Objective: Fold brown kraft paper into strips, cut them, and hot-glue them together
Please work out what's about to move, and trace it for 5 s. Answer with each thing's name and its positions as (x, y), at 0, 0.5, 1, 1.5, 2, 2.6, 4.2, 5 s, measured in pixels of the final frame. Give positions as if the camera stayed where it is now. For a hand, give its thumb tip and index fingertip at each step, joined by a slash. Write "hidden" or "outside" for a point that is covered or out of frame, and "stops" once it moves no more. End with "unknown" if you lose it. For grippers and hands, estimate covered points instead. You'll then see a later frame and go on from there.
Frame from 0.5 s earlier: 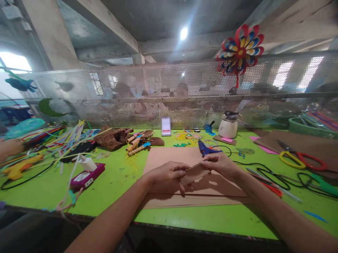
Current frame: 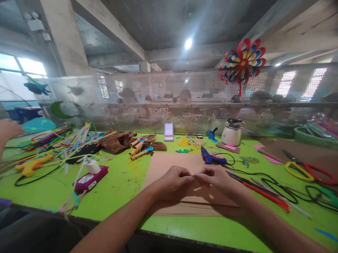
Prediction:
folded brown kraft paper strip: (194, 176) (197, 173) (199, 176) (201, 184) (197, 183) (198, 168) (194, 180) (193, 185)
left hand: (194, 180)/(192, 186) (189, 180)/(187, 186) (192, 181)/(196, 183) (199, 192)/(202, 203) (194, 176)/(195, 176) (186, 165)/(187, 168) (191, 181)/(190, 184) (194, 186)/(190, 187)
right hand: (196, 177)/(201, 182) (204, 170)/(208, 176) (213, 164)/(206, 166) (204, 185)/(200, 188) (197, 182)/(200, 190) (199, 169)/(202, 175) unknown

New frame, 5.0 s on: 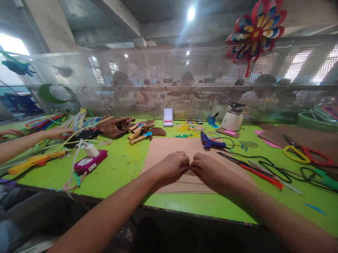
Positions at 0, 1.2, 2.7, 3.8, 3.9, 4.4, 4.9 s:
folded brown kraft paper strip: (190, 167) (189, 168) (188, 167) (189, 164) (190, 163) (191, 160) (193, 158)
left hand: (191, 168)/(188, 169) (181, 169)/(180, 170) (182, 168)/(180, 170) (189, 163)/(179, 169) (190, 163)/(181, 168) (193, 164)/(193, 166) (192, 160)/(191, 161)
right hand: (194, 170)/(193, 174) (196, 169)/(198, 173) (195, 169)/(197, 173) (201, 178)/(196, 173) (202, 178)/(195, 172) (195, 159)/(193, 156) (195, 158)/(196, 157)

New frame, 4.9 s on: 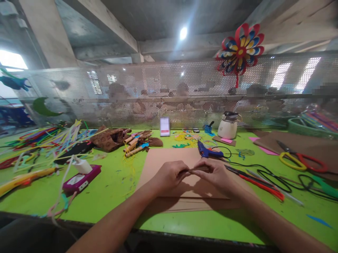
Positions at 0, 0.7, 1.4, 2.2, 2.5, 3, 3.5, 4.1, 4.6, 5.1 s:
folded brown kraft paper strip: (191, 171) (192, 170) (191, 171) (194, 170) (199, 181) (195, 189) (184, 182) (188, 183) stops
left hand: (190, 174)/(190, 174) (190, 174)/(187, 177) (184, 180)/(184, 181) (186, 175)/(179, 181) (190, 189)/(193, 198) (189, 171)/(190, 169) (180, 182)/(180, 181) (189, 184)/(186, 185) (187, 185)/(183, 186) (184, 188)/(184, 191)
right hand: (194, 172)/(194, 170) (195, 171)/(195, 171) (196, 169)/(200, 176) (200, 177)/(192, 158) (199, 189)/(194, 188) (195, 189)/(196, 194) (194, 182)/(191, 184) (192, 183)/(193, 186) (194, 184)/(195, 186) (196, 184)/(198, 187)

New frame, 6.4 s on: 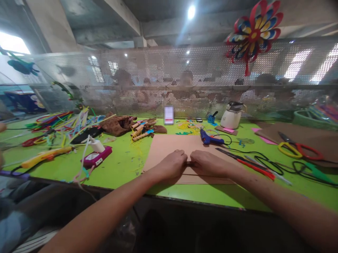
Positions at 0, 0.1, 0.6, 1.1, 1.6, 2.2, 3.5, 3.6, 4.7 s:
folded brown kraft paper strip: (189, 164) (190, 163) (189, 164) (193, 154) (191, 136) (191, 142) (191, 137) (190, 139) (185, 145)
left hand: (188, 164)/(184, 167) (188, 164)/(184, 167) (186, 167)/(186, 169) (184, 148)/(189, 147) (193, 141)/(193, 140) (193, 142)/(198, 144) (194, 140)/(195, 137) (193, 139)/(194, 138) (186, 142)/(185, 145)
right hand: (191, 164)/(197, 166) (192, 165)/(198, 166) (196, 169)/(196, 169) (199, 157)/(195, 157) (196, 144)/(191, 144) (200, 143)/(199, 141) (199, 142)/(197, 144) (196, 143)/(195, 147) (246, 162)/(245, 163)

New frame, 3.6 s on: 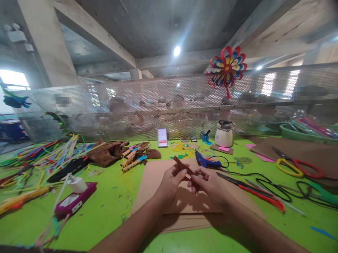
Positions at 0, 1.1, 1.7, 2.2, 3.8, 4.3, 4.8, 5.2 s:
folded brown kraft paper strip: (186, 169) (181, 175) (181, 173) (182, 173) (182, 176) (184, 177) (185, 177) (172, 163)
red-handled scissors: (254, 191) (254, 191) (254, 191) (254, 191) (270, 142) (266, 154) stops
large scissors with yellow and red handles: (292, 164) (292, 164) (292, 164) (292, 164) (292, 164) (301, 156) (311, 146) (214, 179)
left hand: (188, 170)/(190, 167) (183, 172)/(181, 176) (182, 173)/(181, 174) (184, 174)/(183, 174) (184, 175)/(183, 174) (185, 175)/(184, 174) (185, 175)/(184, 174) (172, 162)/(172, 162)
right hand: (192, 176)/(192, 178) (252, 190)/(251, 192) (257, 187)/(254, 189) (306, 171)/(307, 178) (265, 144)/(277, 150) unknown

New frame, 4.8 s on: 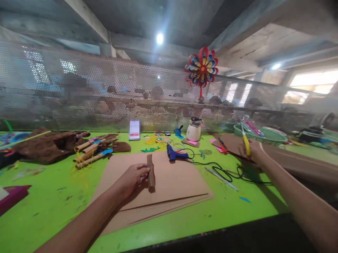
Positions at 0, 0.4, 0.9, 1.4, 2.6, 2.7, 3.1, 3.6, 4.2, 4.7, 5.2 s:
folded brown kraft paper strip: (151, 172) (138, 159) (125, 156) (130, 158) (131, 158) (131, 158) (131, 159) (132, 159) (132, 161) (135, 162) (135, 162)
large scissors with yellow and red handles: (246, 143) (166, 176) (145, 182) (147, 180) (150, 180) stops
left hand: (151, 170)/(151, 169) (138, 157)/(138, 158) (129, 155)/(127, 157) (132, 156)/(132, 157) (133, 158)/(133, 158) (133, 158)/(133, 157) (131, 157)/(132, 159) (128, 156)/(129, 159) (128, 156)/(129, 159) (131, 157)/(132, 160) (131, 158)/(133, 161)
right hand: (236, 141)/(237, 141) (181, 167)/(175, 151) (160, 183)/(158, 173) (161, 182)/(160, 173) (163, 182)/(161, 172) (163, 182)/(161, 172) (165, 181)/(161, 171) (163, 182)/(161, 174) (165, 185)/(160, 178) (164, 182)/(160, 174) (163, 185)/(159, 177)

